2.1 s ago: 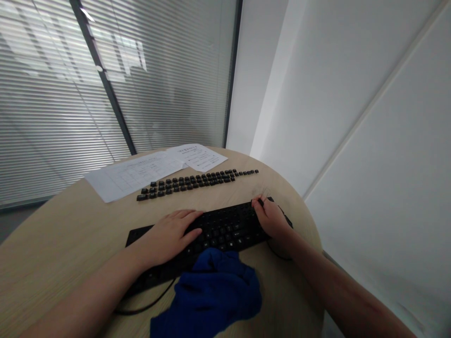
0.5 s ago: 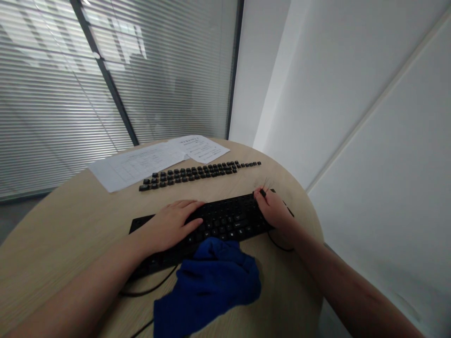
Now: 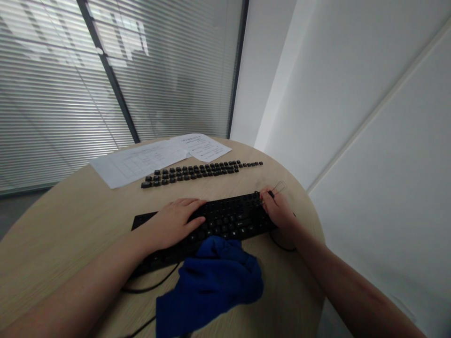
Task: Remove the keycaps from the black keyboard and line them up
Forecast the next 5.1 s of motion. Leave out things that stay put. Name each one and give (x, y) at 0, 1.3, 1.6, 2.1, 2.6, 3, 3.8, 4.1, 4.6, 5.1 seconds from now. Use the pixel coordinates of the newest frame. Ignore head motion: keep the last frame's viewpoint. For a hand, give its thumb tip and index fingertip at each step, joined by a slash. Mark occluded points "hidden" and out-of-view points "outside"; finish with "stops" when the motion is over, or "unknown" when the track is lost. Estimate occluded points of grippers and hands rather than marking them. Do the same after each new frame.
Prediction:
keycap puller with black handle: (270, 194) (240, 235) (236, 228) (253, 216) hidden hidden hidden hidden hidden hidden
black keycap: hidden (219, 218) (214, 216) (211, 210) (225, 229) (223, 227) (240, 171) stops
left hand: (204, 217)/(206, 203) (219, 220)/(216, 224) (214, 220)/(210, 223) (211, 214)/(205, 218) (220, 234)/(221, 232) (221, 231)/(222, 230) (209, 229)/(212, 207) stops
right hand: (263, 192)/(261, 200) (237, 237)/(230, 241) (233, 234)/(229, 237) (247, 214)/(238, 213) (232, 235)/(228, 230) (231, 232)/(228, 228) (243, 173)/(242, 173) stops

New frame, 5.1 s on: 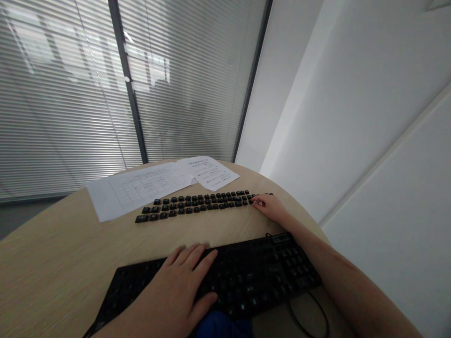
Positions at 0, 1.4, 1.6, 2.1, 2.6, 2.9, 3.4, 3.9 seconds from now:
keycap puller with black handle: hidden (331, 214) (317, 229) (295, 229) (298, 242) (290, 242) (290, 240) (290, 244)
right hand: (254, 204)/(251, 201) (347, 192)/(323, 204) (325, 213)/(314, 224) (299, 228)/(294, 222) (299, 230)/(292, 239) (290, 231)/(286, 241) (288, 223)/(287, 239) (283, 234)/(286, 248)

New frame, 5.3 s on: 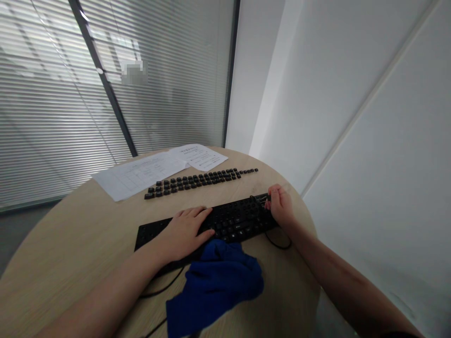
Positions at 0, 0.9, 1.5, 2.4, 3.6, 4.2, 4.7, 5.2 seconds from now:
keycap puller with black handle: (270, 197) (237, 234) (237, 230) (244, 231) hidden hidden hidden (269, 164)
black keycap: (263, 204) (220, 217) (218, 215) (231, 227) (244, 178) stops
left hand: (212, 229)/(211, 210) (218, 222)/(215, 225) (216, 220)/(212, 223) (228, 234)/(227, 234) (211, 226)/(211, 229) (213, 227)/(213, 231) (212, 228)/(213, 233) (210, 225)/(211, 228)
right hand: (273, 189)/(266, 197) (236, 242)/(238, 245) (240, 236)/(233, 240) (234, 233)/(235, 227) (246, 180)/(246, 178) (246, 178)/(244, 176) (244, 177)/(243, 175) (276, 149)/(263, 160)

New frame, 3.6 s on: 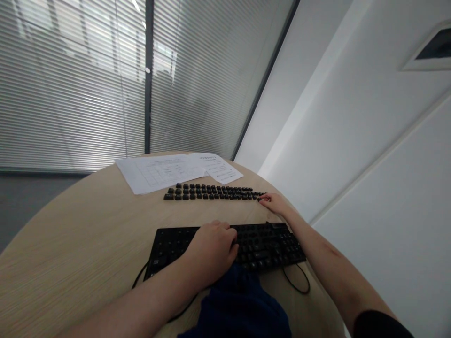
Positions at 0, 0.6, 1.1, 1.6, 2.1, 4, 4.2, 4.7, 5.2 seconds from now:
keycap puller with black handle: hidden hidden hidden (293, 192) (303, 215) (299, 225) (298, 224) (293, 224) (293, 224)
left hand: (235, 245)/(232, 248) (235, 246)/(233, 251) (233, 247)/(233, 253) (232, 243)/(231, 247) (233, 243)/(231, 227) stops
right hand: (261, 201)/(260, 199) (261, 200)/(259, 197) (260, 198)/(259, 196) (304, 179)/(286, 186) (308, 213)/(300, 211) (297, 220)/(291, 226) (296, 220)/(291, 226) (291, 220)/(287, 226) (290, 220)/(287, 226)

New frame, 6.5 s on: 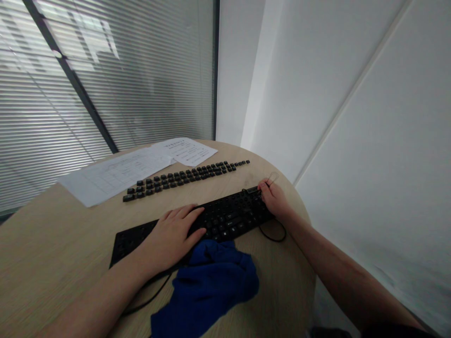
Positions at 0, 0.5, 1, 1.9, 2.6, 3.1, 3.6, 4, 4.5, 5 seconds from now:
keycap puller with black handle: (264, 189) (267, 188) (270, 187) (242, 226) (233, 237) (228, 235) (227, 231) (246, 212) (247, 203) (248, 196)
black keycap: hidden hidden hidden (222, 213) (213, 220) (209, 219) (208, 218) (208, 216) (220, 228) (233, 195)
left hand: (204, 228)/(203, 210) (203, 228)/(202, 210) (202, 227)/(202, 209) (212, 225)/(212, 215) (211, 225)/(209, 224) (207, 224)/(205, 224) (207, 224)/(203, 225) (209, 220)/(205, 221) (217, 234)/(217, 233) (207, 226)/(210, 217)

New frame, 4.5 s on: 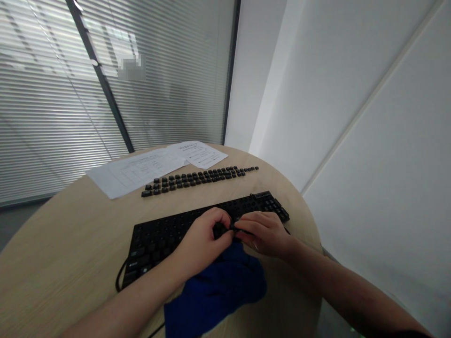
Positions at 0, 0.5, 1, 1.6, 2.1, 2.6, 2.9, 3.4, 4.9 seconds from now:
keycap puller with black handle: (257, 206) (258, 199) hidden hidden hidden (286, 171) (276, 180) hidden (274, 192)
black keycap: (233, 226) (245, 198) (250, 175) (247, 173) stops
left hand: (228, 233)/(229, 232) (219, 225)/(222, 217) (211, 231)/(216, 215) (212, 232)/(217, 217) (213, 232)/(216, 216) (213, 225)/(212, 211) (212, 224)/(212, 211) (213, 224)/(210, 208) (212, 223)/(210, 208)
right hand: (239, 235)/(237, 228) (249, 200)/(247, 196) (253, 175)/(252, 174) (249, 175)/(246, 174) (252, 172)/(248, 170) (296, 156)/(278, 160) (275, 177)/(272, 178) unknown

